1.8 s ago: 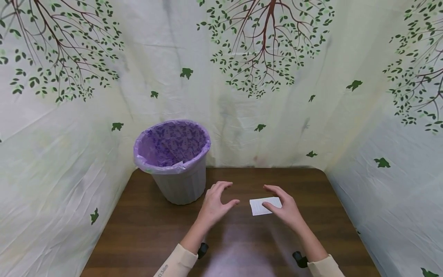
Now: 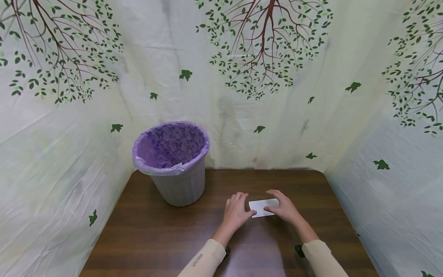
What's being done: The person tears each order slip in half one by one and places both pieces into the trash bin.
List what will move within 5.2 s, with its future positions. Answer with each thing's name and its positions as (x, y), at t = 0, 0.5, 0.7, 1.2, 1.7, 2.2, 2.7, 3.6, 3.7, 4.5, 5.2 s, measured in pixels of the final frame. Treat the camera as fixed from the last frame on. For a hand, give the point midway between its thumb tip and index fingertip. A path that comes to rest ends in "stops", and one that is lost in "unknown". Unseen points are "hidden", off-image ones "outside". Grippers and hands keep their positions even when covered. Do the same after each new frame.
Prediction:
white paper order slip: (263, 208) (263, 208) (264, 207) (264, 207) (264, 208) (263, 209) (260, 214) (257, 222) (256, 222) (255, 217) (248, 214)
left hand: (245, 203) (250, 204) (251, 205) (252, 207) (252, 207) (251, 208) (249, 209) (244, 212) (244, 211) (243, 207) (237, 204)
right hand: (259, 199) (259, 200) (259, 201) (260, 203) (260, 205) (257, 208) (253, 213) (250, 214) (250, 214) (250, 208) (244, 204)

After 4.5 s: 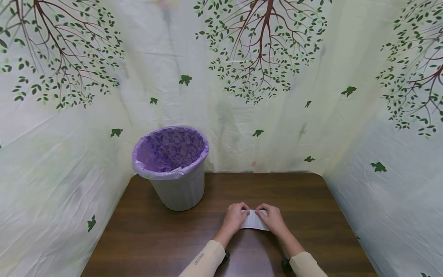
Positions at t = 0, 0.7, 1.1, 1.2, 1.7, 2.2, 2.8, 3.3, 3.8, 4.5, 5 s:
white paper order slip: (255, 220) (248, 217) (246, 218) (245, 219) (243, 219) (241, 220) (243, 219) (246, 218) (250, 217) (250, 217) (242, 205)
white paper slip half: hidden hidden hidden hidden hidden hidden hidden hidden hidden (221, 217) (209, 206)
left hand: (243, 210) (237, 207) (235, 207) (234, 208) (231, 207) (228, 209) (229, 210) (230, 211) (230, 213) (216, 208) (202, 197)
right hand: (250, 211) (243, 207) (241, 207) (240, 207) (237, 208) (235, 208) (236, 208) (238, 207) (239, 207) (240, 205) (233, 195)

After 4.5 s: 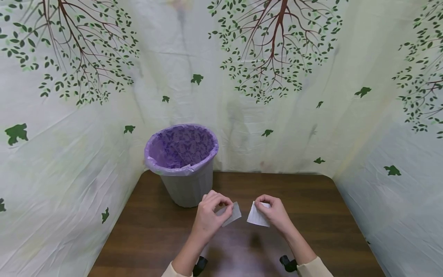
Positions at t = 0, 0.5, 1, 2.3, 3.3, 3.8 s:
white paper order slip: (258, 215) (250, 204) (238, 183) (207, 149) (194, 151) hidden
white paper slip half: (230, 214) (218, 203) (208, 185) (184, 151) (177, 156) hidden
left hand: (225, 205) (212, 194) (200, 177) (174, 141) (169, 145) (170, 147)
right hand: (249, 204) (241, 194) (228, 174) (198, 138) (183, 141) (185, 143)

